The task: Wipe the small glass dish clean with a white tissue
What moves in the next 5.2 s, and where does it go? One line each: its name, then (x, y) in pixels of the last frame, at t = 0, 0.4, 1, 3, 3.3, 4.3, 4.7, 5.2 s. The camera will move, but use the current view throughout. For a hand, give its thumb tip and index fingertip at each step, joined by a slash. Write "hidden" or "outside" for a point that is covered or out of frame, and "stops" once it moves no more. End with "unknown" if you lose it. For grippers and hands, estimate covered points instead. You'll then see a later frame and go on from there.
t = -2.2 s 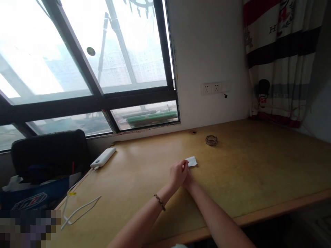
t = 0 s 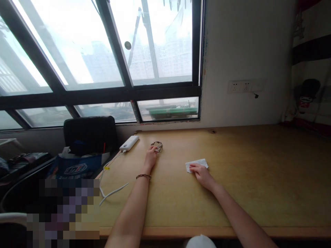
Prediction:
white tissue: (197, 165) (197, 165) (197, 166) (152, 165) stops
left hand: (156, 152)/(159, 148) (156, 150)/(156, 143) (202, 175)/(204, 170) unknown
right hand: (195, 171)/(187, 171) (194, 171)/(187, 171) (206, 163)/(202, 161) (198, 162)/(197, 174) (198, 163)/(199, 176) (200, 162)/(198, 168) stops

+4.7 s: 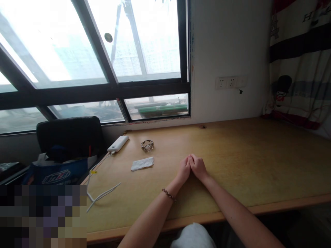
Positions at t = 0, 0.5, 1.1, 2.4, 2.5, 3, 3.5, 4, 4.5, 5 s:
left hand: (192, 158)/(194, 161) (192, 158)/(195, 159) (192, 159)/(196, 159) (192, 159)/(195, 159) (192, 158)/(196, 159) (192, 159)/(196, 159) (192, 159)/(195, 159) (192, 158)/(195, 159) (191, 158)/(194, 160) (169, 155)/(161, 153)

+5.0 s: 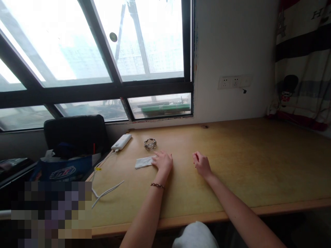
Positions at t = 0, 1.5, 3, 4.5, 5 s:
small glass dish: (150, 144) (150, 144) (150, 144) (190, 154) (190, 155)
white tissue: (145, 162) (193, 152) (189, 156) (201, 156) (201, 155)
left hand: (171, 154)/(164, 152) (192, 158)/(190, 153) (153, 148)/(153, 146) (196, 163)/(186, 148) (196, 163)/(185, 148)
right hand: (195, 154)/(193, 158) (197, 152)/(196, 151) (195, 152)/(192, 152) (196, 155)/(195, 156) (197, 152)/(196, 152)

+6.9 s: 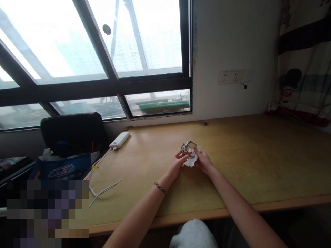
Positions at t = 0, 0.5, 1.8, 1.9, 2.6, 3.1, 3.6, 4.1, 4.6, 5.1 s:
small glass dish: (189, 150) (188, 149) (188, 156) (188, 156) (187, 154) (187, 158) (188, 155) (189, 154) (187, 157) (187, 155)
white tissue: (191, 158) (195, 151) (192, 162) (192, 160) (192, 157) (191, 162) (192, 164) (192, 163) (192, 164) (192, 166)
left hand: (189, 155)/(189, 149) (189, 155)/(188, 150) (192, 159)/(189, 153) (190, 158)/(190, 155) (189, 156)/(189, 154) (188, 157)/(189, 158) (191, 160)/(191, 158) (191, 159)/(193, 157) (184, 153)/(189, 163) (188, 154)/(188, 153)
right hand: (195, 148)/(191, 152) (207, 144)/(194, 147) (192, 152)/(194, 159) (192, 153)/(193, 159) (193, 150)/(191, 154) (190, 154)/(190, 158) (190, 154)/(190, 159) (193, 151)/(192, 159) (192, 152)/(193, 158) (191, 155)/(194, 160)

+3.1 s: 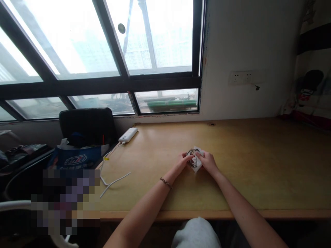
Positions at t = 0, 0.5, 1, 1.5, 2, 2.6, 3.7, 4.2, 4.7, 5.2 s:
small glass dish: (193, 156) (195, 154) (196, 153) (194, 156) (193, 154) (196, 158) (197, 150) (197, 150) (201, 148) (201, 148)
white tissue: (197, 161) (197, 163) (198, 162) (198, 163) (198, 165) (201, 163) (196, 154) (195, 152) (195, 142) (199, 145)
left hand: (195, 156)/(195, 157) (198, 159)/(198, 157) (198, 158)/(199, 156) (191, 152)/(195, 161) (195, 153)/(195, 151) (197, 159)/(198, 159) (201, 160)/(198, 151) (200, 160)/(195, 149) (193, 159)/(198, 148) (206, 166)/(207, 151)
right hand: (197, 153)/(196, 157) (197, 153)/(196, 158) (200, 151)/(198, 158) (199, 152)/(200, 157) (197, 154)/(200, 159) (197, 154)/(196, 153) (199, 151)/(203, 146) (203, 151)/(206, 147) (207, 147)/(204, 145) (205, 149)/(198, 149)

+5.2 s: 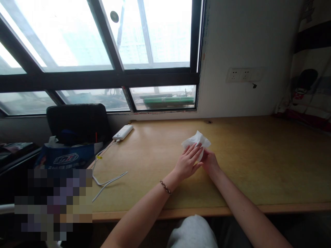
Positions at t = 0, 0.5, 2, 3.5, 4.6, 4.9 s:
small glass dish: (199, 145) (199, 145) (190, 152) (192, 148) (188, 154) (186, 156)
white tissue: (197, 143) (196, 158) (192, 146) (185, 154) (186, 152) (184, 153)
left hand: (203, 164)/(204, 149) (193, 152)/(197, 148) (189, 154)/(192, 148) (184, 148)/(185, 148) (191, 158)/(191, 163) (189, 158)/(189, 163)
right hand: (202, 147)/(195, 147) (208, 144)/(206, 143) (194, 152)/(192, 151) (193, 156)/(191, 156) (190, 162)/(187, 164) (187, 163)/(189, 155)

